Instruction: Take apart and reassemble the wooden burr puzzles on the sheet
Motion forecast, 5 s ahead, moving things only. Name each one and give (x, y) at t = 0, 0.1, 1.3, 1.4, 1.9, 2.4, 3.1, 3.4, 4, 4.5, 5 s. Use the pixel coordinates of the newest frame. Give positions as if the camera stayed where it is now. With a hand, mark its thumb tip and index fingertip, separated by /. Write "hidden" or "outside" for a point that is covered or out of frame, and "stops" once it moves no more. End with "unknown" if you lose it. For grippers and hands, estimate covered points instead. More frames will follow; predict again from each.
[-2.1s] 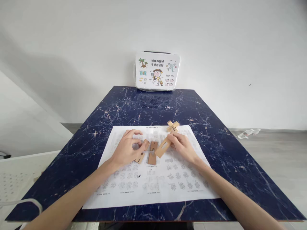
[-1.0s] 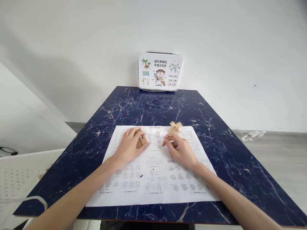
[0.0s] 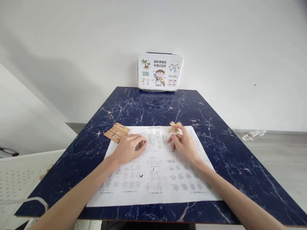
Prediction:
pale wooden burr key bar: (175, 127) (175, 127) (151, 148) (151, 148) (151, 150) (151, 151) (150, 155) (154, 147) (154, 147) (146, 134) (140, 134)
pale notched burr bar with logo: (176, 129) (176, 129) (149, 147) (149, 147) (154, 148) (154, 149) (157, 152) (159, 146) (159, 146) (156, 146) (153, 144)
pale notched burr bar: (173, 125) (173, 125) (148, 150) (148, 150) (148, 150) (147, 151) (148, 155) (150, 148) stops
left hand: (146, 143)/(146, 146) (145, 143)/(145, 145) (156, 162)/(156, 138) (156, 161)/(155, 143) (157, 163)/(154, 145) (157, 164)/(155, 147) (154, 165)/(154, 158) (156, 163)/(157, 138) (158, 160)/(157, 140) (150, 141)/(146, 129) (143, 139)/(138, 131)
right hand: (172, 134)/(172, 129) (172, 133)/(172, 128) (157, 155)/(155, 156) (157, 156)/(154, 153) (158, 152)/(156, 148) (159, 153)/(157, 150) (160, 155)/(155, 151) (162, 149)/(159, 145) (161, 150)/(157, 145) (161, 150)/(159, 146) (160, 153)/(156, 142)

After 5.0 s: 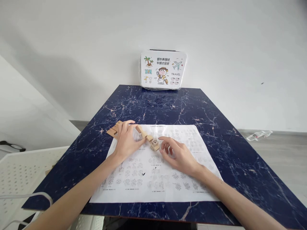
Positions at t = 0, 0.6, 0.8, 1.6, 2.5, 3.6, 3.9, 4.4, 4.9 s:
pale wooden burr key bar: (142, 132) (139, 133) (139, 135) (135, 131) (135, 131) (135, 131) (135, 131) (136, 132) (137, 133)
pale notched burr bar with logo: (155, 142) (150, 138) (150, 138) (155, 145) (154, 143) (153, 142) (155, 139) (150, 137) (148, 139)
pale notched burr bar: (153, 144) (152, 143) (150, 144) (152, 145) (154, 148) (154, 152) (155, 149) (162, 141) (159, 144)
left hand: (146, 137)/(140, 128) (144, 136)/(140, 123) (145, 136)/(147, 126) (155, 151)/(160, 143) (157, 154)/(157, 139) (156, 151)/(155, 138) (156, 150)/(154, 136) (149, 139)/(147, 128) (142, 135)/(138, 123)
right hand: (162, 152)/(158, 141) (162, 153)/(154, 143) (162, 153)/(153, 143) (158, 154)/(155, 146) (161, 149)/(160, 151) (158, 156)/(164, 159) (163, 152)/(167, 155) (167, 143)/(173, 148) (162, 150)/(169, 154)

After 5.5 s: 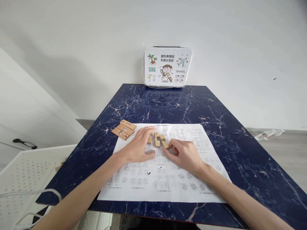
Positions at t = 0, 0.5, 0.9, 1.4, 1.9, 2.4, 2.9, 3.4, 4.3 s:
flat wooden piece with side notch: (124, 128) (124, 128) (124, 128) (124, 128) (124, 128) (124, 128) (124, 128) (120, 127) (124, 143)
flat wooden piece with closed slot: (128, 125) (128, 125) (128, 125) (128, 125) (128, 125) (128, 125) (128, 125) (123, 122) (127, 137)
pale notched burr bar with logo: (157, 139) (154, 141) (153, 137) (146, 128) (147, 127) (148, 128) (147, 132) (141, 129) (141, 129)
pale notched burr bar: (164, 142) (159, 140) (156, 136) (153, 135) (149, 135) (146, 134) (145, 138) (142, 135) (142, 135)
left hand: (153, 151)/(158, 130) (160, 152)/(162, 135) (156, 141)/(160, 131) (144, 134)/(150, 125) (149, 135)/(155, 127) (152, 136)/(152, 129) (150, 136)/(152, 130) (143, 126)/(144, 123) (120, 141)/(125, 134)
right hand: (166, 149)/(174, 153) (165, 149)/(162, 146) (166, 149)/(162, 148) stops

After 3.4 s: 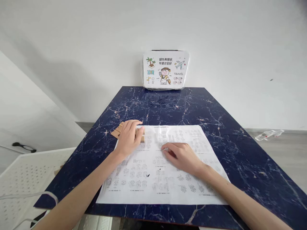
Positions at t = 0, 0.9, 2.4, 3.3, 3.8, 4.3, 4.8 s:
flat wooden piece with cross notch: (116, 134) hidden (139, 179) (135, 176) (132, 172) (132, 171) (136, 159)
flat wooden piece with side notch: (119, 129) (123, 146) (146, 167) (144, 164) (144, 167) stops
flat wooden piece with closed slot: (122, 125) (126, 139) (152, 161) (150, 161) (150, 161) (150, 162) (163, 150)
left hand: (142, 128)/(143, 125) (119, 143)/(124, 136) (151, 173)/(145, 149) (146, 173)/(137, 151) (140, 178)/(128, 154) (139, 178)/(128, 156) (140, 166)/(131, 143)
right hand: (166, 150)/(162, 151) (167, 150)/(163, 151) (168, 150)/(163, 150) (162, 170)/(154, 162) (160, 176)/(153, 164) (160, 176)/(153, 166) (163, 158)/(166, 155)

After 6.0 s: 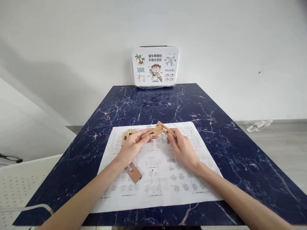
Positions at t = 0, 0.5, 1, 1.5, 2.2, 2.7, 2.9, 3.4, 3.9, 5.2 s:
flat wooden piece with cross notch: (153, 132) (157, 134) (156, 134) (155, 135) (154, 138) (154, 144) (154, 145) (156, 146) (157, 145) (150, 133)
flat wooden piece with closed slot: (166, 129) (162, 128) (161, 129) (160, 131) (156, 136) (159, 136) (159, 137) (159, 137) (158, 140) (150, 131)
left hand: (153, 136)/(154, 128) (155, 138)/(161, 136) (155, 139)/(160, 137) (154, 140)/(160, 139) (155, 140)/(160, 142) (157, 141)/(162, 145) (157, 142)/(160, 148) (159, 142)/(158, 151) (159, 143)/(159, 154) (152, 132)/(154, 140)
right hand: (169, 135)/(167, 137) (167, 138)/(160, 129) (166, 140)/(160, 127) (166, 141)/(158, 128) (163, 146)/(155, 131) (163, 144)/(157, 133) (161, 145)/(157, 133) (163, 144)/(155, 133) (163, 144)/(154, 135) (147, 190)/(139, 179)

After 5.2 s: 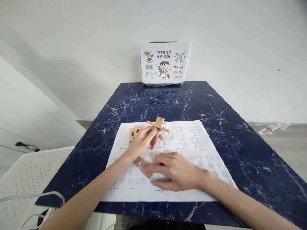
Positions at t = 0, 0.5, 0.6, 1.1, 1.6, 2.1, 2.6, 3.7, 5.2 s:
flat wooden piece with cross notch: (157, 129) (157, 127) (156, 127) (154, 126) (159, 133) (158, 132) (158, 132) (159, 140) (166, 131)
flat wooden piece with side notch: (143, 167) (155, 155) (158, 155) (161, 143) (170, 131) (178, 135) (180, 130) (169, 134) (167, 128)
flat wooden piece with closed slot: (158, 127) (157, 126) (156, 125) (154, 124) (156, 129) (159, 129) (159, 129) (157, 130) (168, 133)
left hand: (159, 128)/(162, 136) (158, 128)/(161, 136) (158, 128)/(160, 135) (155, 126)/(158, 133) (160, 131)/(163, 138) (160, 131)/(159, 139) (159, 131)/(158, 138) (162, 135)/(162, 142) (161, 136)/(164, 145)
right hand: (153, 183)/(146, 173) (159, 160)/(158, 156) (160, 159)/(158, 151) (165, 146)/(162, 148) (174, 135)/(170, 134) (181, 128)/(182, 139) (180, 126)/(179, 135) (174, 132)/(166, 131) (173, 133)/(169, 137)

